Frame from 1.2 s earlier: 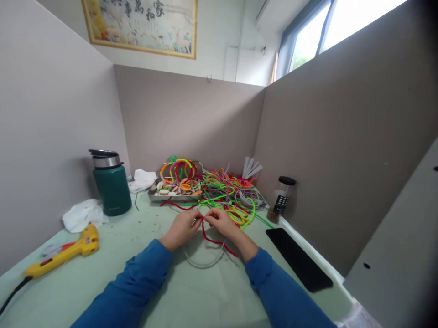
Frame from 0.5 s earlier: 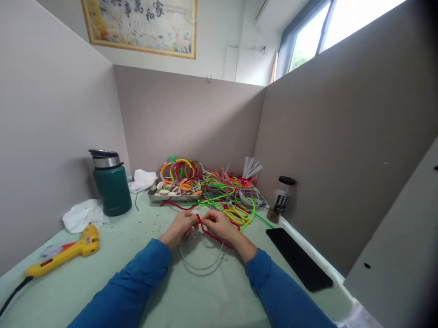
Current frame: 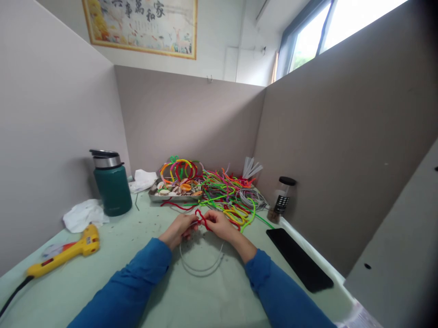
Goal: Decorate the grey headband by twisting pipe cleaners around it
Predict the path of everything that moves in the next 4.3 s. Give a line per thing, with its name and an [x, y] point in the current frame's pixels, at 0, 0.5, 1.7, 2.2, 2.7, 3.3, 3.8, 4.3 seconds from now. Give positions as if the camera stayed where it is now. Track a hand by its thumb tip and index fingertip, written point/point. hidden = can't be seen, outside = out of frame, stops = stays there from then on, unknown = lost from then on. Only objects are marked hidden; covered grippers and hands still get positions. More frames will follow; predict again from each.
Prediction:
grey headband with pink-wrapped end: [181, 251] [181, 252] [187, 252] [186, 251] [182, 239] [183, 240] [189, 237] [195, 225]
red pipe cleaner: [201, 218] [196, 222] [204, 214] [204, 215] [199, 209] [199, 215] [202, 218] [202, 222]
left hand: [200, 216]/[199, 223] [196, 209]/[199, 225] [203, 217]/[206, 215] [202, 215]/[204, 217] [197, 207]/[196, 214] [203, 211]/[200, 220] [204, 214]/[203, 223] [204, 216]/[204, 221]
right hand: [203, 222]/[203, 224] [202, 222]/[203, 223] [206, 216]/[208, 219] [208, 211]/[207, 217] [207, 212]/[205, 218] [206, 213]/[205, 211] [207, 214]/[207, 214] [208, 214]/[208, 216]

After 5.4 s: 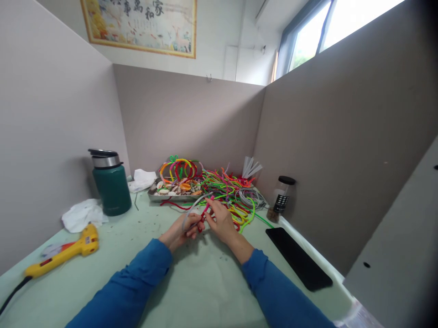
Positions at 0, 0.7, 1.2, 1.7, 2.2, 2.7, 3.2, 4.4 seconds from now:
grey headband with pink-wrapped end: [192, 210] [193, 211] [195, 222] [192, 222] [192, 229] [186, 239] [187, 242] [185, 237]
left hand: [204, 216]/[203, 222] [201, 212]/[201, 220] [205, 215]/[205, 223] [200, 208]/[198, 214] [200, 209]/[192, 218] [199, 210]/[193, 216] [201, 212]/[202, 214] [193, 209]/[185, 217]
right hand: [208, 213]/[205, 199] [212, 208]/[211, 202] [206, 212]/[206, 214] [198, 222]/[196, 221] [202, 219]/[201, 225] [200, 219]/[199, 225] [203, 215]/[198, 211] [203, 221]/[203, 215]

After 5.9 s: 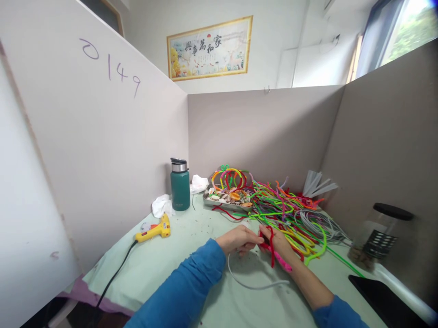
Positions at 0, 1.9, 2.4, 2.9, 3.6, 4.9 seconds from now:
grey headband with pink-wrapped end: [229, 267] [232, 271] [234, 273] [240, 265] [244, 266] [244, 262]
red pipe cleaner: [271, 244] [264, 241] [261, 239] [265, 235] [264, 233] [259, 229]
left hand: [267, 241]/[256, 247] [262, 234]/[261, 246] [262, 233]/[261, 245] [263, 232]/[265, 241] [262, 231]/[264, 227] [256, 221]/[255, 226]

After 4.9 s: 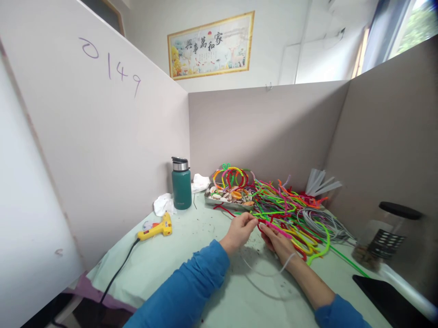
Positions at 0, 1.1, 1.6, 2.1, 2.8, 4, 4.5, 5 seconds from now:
grey headband with pink-wrapped end: [245, 261] [246, 260] [246, 259] [246, 248] [244, 252] hidden [242, 235] [253, 238]
red pipe cleaner: [261, 228] [259, 229] [258, 227] [258, 226] [258, 226] [248, 217] [252, 216] [257, 218]
left hand: [257, 220]/[256, 225] [256, 218]/[252, 225] [256, 218]/[253, 225] [256, 217]/[252, 224] [250, 215]/[247, 220] unknown

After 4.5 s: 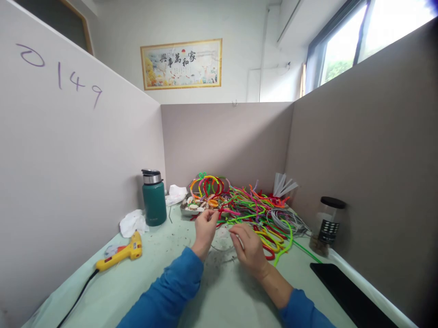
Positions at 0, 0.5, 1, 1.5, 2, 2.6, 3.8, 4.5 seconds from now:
grey headband with pink-wrapped end: [215, 244] [225, 245] [223, 249] [223, 249] [226, 252] [226, 254] [222, 252] [220, 251]
left hand: [218, 211]/[218, 216] [228, 222]/[230, 225] [226, 221]/[226, 226] [226, 222]/[226, 226] [228, 222]/[227, 228] [227, 223]/[227, 229] [225, 220]/[225, 227] [223, 218]/[222, 226]

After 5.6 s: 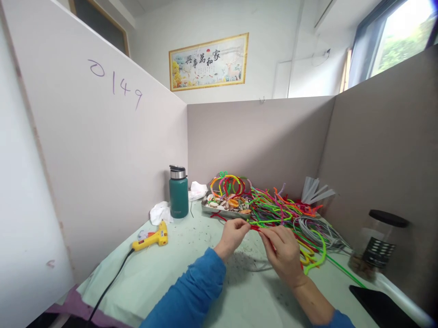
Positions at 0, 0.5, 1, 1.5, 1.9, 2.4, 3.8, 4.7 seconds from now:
grey headband with pink-wrapped end: [244, 255] [236, 256] [231, 273] [231, 272] [233, 269] [232, 270] [237, 269] [239, 268]
red pipe cleaner: [256, 229] [262, 233] [262, 238] [263, 237] stops
left hand: [250, 225]/[251, 230] [255, 232]/[256, 237] [263, 248]/[261, 254] [262, 247]/[262, 251] [263, 245]/[261, 250] [264, 247]/[262, 252] [263, 242]/[259, 247] [267, 245]/[259, 249]
right hand: [263, 235]/[260, 231] [269, 232]/[263, 231] [265, 233]/[262, 236] [266, 231]/[265, 234] [266, 230]/[265, 232] [266, 232]/[264, 235] [269, 228]/[268, 233] [267, 228]/[266, 232]

